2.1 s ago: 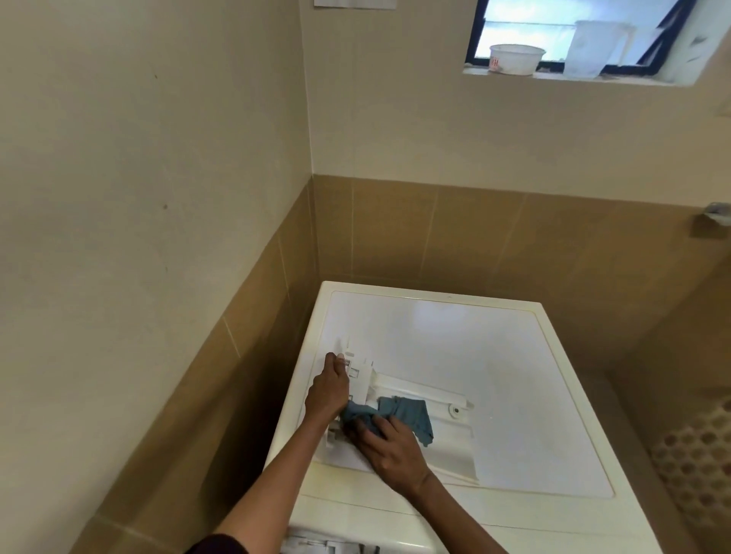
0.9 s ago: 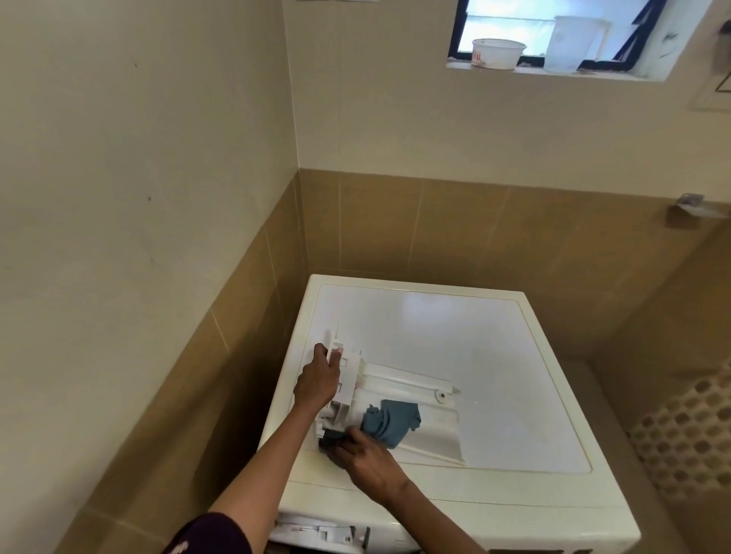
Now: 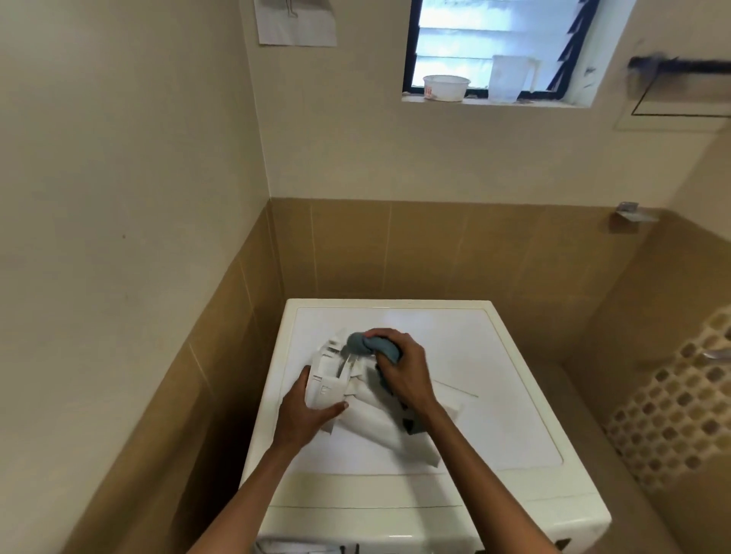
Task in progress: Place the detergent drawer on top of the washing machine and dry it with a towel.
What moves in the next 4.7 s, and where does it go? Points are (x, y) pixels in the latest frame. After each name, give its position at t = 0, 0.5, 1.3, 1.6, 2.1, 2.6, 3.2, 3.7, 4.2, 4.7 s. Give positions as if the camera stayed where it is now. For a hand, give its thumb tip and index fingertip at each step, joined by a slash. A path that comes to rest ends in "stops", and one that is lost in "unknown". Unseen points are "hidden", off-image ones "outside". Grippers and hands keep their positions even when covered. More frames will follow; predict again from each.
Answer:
white plastic detergent drawer: (375, 404) (371, 415) (377, 413) (377, 415) (381, 416) (341, 381) (390, 386) (398, 350) (401, 359) (401, 357)
blue cloth towel: (383, 363) (376, 408) (364, 412) (416, 421) (479, 416) (445, 434) (424, 386) (403, 396) (446, 426) (364, 349)
left hand: (348, 405)/(318, 365) (339, 434)/(315, 402) (336, 349)/(323, 347) (325, 350)/(321, 349) (328, 350)/(322, 352) (317, 305)/(313, 305) (394, 353)/(413, 328) (371, 304)/(371, 316) (361, 316)/(355, 312) (334, 300)/(370, 318)
right hand: (378, 355)/(364, 338) (359, 384)/(337, 385) (346, 370)/(335, 360) (415, 388)/(398, 378) (462, 394)/(446, 386) (438, 405)/(426, 398) (407, 319)/(398, 336) (407, 334)/(407, 328) (434, 362)/(433, 367) (375, 355)/(350, 337)

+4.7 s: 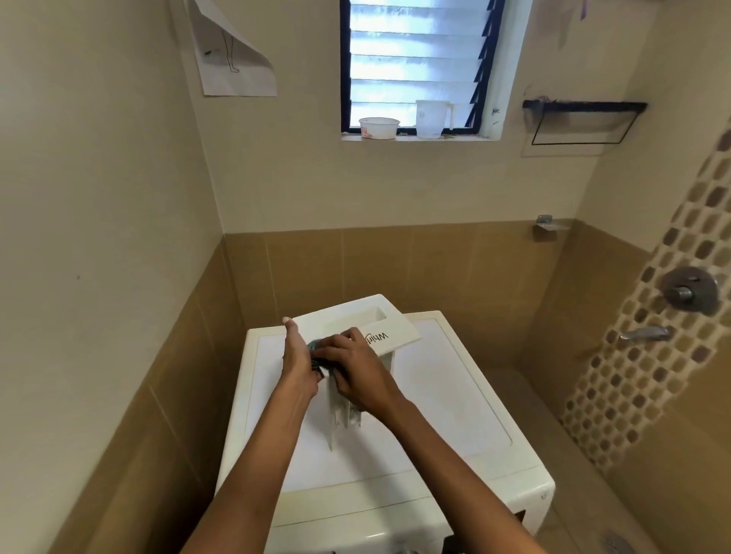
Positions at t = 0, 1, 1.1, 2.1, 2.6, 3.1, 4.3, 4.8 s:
white plastic detergent drawer: (355, 362) (344, 371) (343, 369) (339, 369) (340, 365) stops
blue cloth towel: (321, 358) (390, 370) (386, 338) (374, 358) (386, 362) (415, 313) (399, 371) (393, 354)
left hand: (290, 318)/(325, 331) (323, 331)/(312, 335) (339, 345)/(315, 335) (338, 353)/(320, 332) (315, 335)/(303, 329) (311, 322)/(304, 324) (293, 318)/(303, 334) (290, 317)/(298, 331)
right hand: (331, 362)/(308, 348) (385, 330)/(361, 318) (390, 325)/(369, 314) (371, 313)/(351, 302) (400, 319)/(392, 304) (419, 308)/(410, 284) (387, 321)/(381, 312) (395, 322)/(378, 313)

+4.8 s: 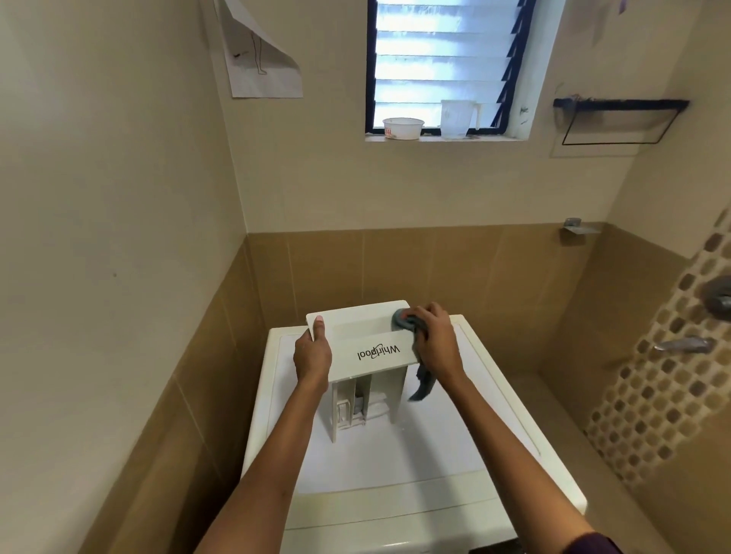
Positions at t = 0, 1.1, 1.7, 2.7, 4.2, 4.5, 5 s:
white plastic detergent drawer: (365, 366) (346, 352) (359, 387) (362, 404) stops
blue cloth towel: (419, 359) (429, 399) (461, 373) (342, 345) (392, 332) (397, 353) (414, 366)
left hand: (317, 319)/(323, 332) (267, 372)/(280, 380) (296, 333)/(282, 324) (331, 379)/(323, 362) (335, 374)/(322, 354) (338, 376)/(322, 355) (338, 379)/(324, 358)
right hand: (422, 326)/(405, 317) (405, 332)/(411, 333) (378, 330)/(388, 325) (334, 346)/(320, 339) (372, 326)/(360, 315) (368, 357)/(364, 344) (386, 362)/(379, 344)

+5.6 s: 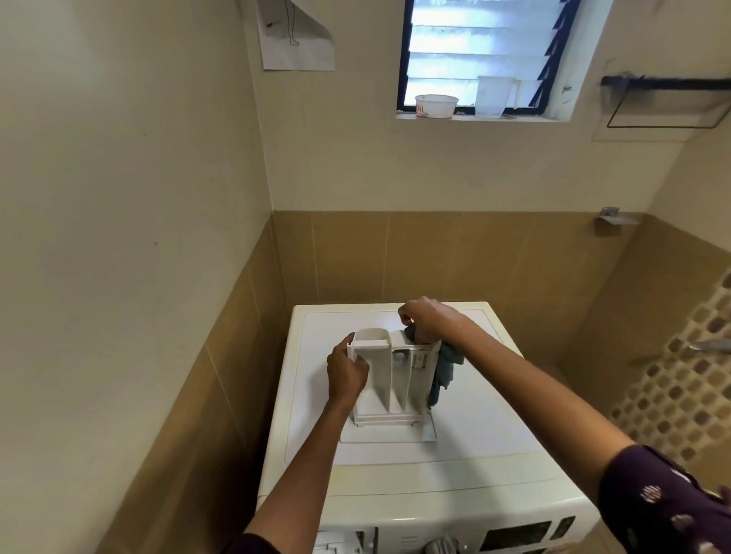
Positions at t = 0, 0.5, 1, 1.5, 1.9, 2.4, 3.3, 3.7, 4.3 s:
white plastic detergent drawer: (392, 384) (389, 380) (389, 375) (385, 374) (379, 369) (369, 370) (370, 364) (371, 371) (371, 370)
blue cloth towel: (444, 360) (430, 363) (442, 368) (425, 386) (416, 329) (401, 383) (364, 401) (412, 390) (413, 387)
left hand: (366, 358)/(353, 335) (361, 354)/(348, 337) (351, 338)/(344, 324) (356, 352)/(343, 322) (344, 350)/(320, 325) (336, 349)/(315, 329) stops
right hand: (412, 327)/(408, 326) (420, 319)/(424, 325) (442, 327)/(449, 325) (417, 361)/(422, 357) (419, 312)/(427, 295) (401, 381)/(393, 371) (361, 434)/(361, 414) (417, 389)/(415, 381) (428, 406)/(420, 397)

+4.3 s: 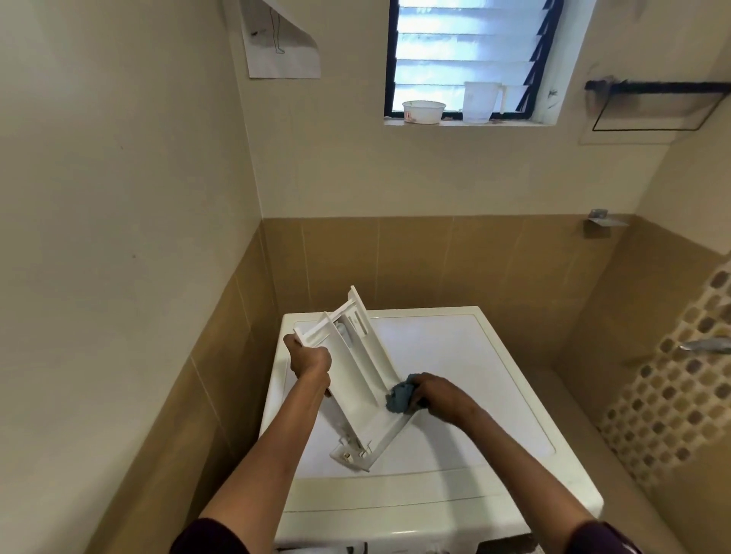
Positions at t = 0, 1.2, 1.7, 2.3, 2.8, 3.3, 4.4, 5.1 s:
white plastic detergent drawer: (358, 380) (350, 407) (359, 403) stops
blue cloth towel: (401, 396) (411, 377) (415, 376) (431, 415) (432, 417) (436, 433) (514, 332) (675, 382)
left hand: (318, 359)/(301, 335) (330, 419)/(324, 427) (364, 399)/(335, 367) (403, 420)/(371, 402) (403, 426)/(377, 377) (402, 425)/(377, 377) (443, 317)/(439, 308) (677, 352)/(668, 341)
right hand: (417, 415)/(408, 406) (405, 384)/(410, 365) (411, 375)/(416, 357) (427, 407)/(424, 407) (423, 394)/(415, 392) (432, 409)/(417, 400) (544, 307)/(531, 294) (698, 334)/(660, 332)

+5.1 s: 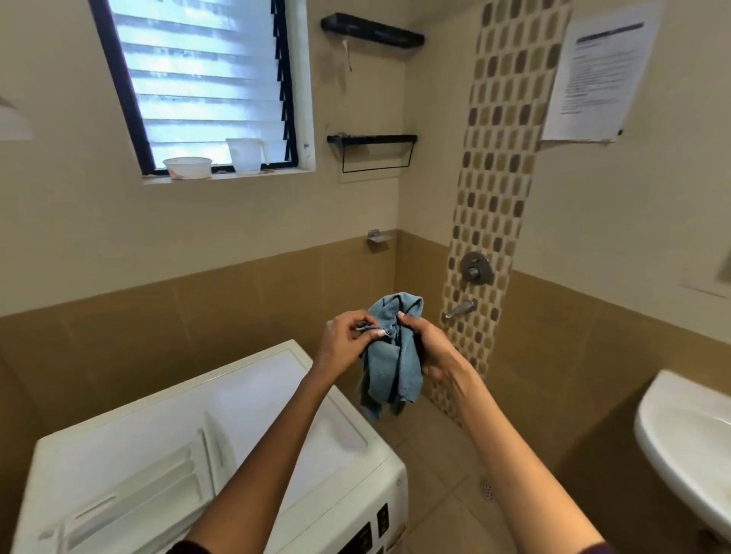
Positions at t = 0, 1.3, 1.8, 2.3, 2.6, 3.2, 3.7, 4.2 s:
blue cloth towel: (392, 354) (431, 318) (406, 353) (401, 356) (432, 339) (457, 331) (472, 303) (501, 276)
left hand: (383, 332)/(378, 326) (384, 274)/(392, 268) (402, 291)/(406, 279) (365, 310)/(371, 309) (386, 301)/(387, 300) (393, 319)/(396, 306) (402, 273)/(399, 271) (508, 219)/(511, 212)
right hand: (392, 315)/(381, 320) (497, 290)/(464, 296) (423, 397)/(420, 396) (461, 337)/(455, 338) (484, 313)/(485, 314) (523, 298)/(535, 306) (553, 278)/(554, 276) (515, 222)/(519, 216)

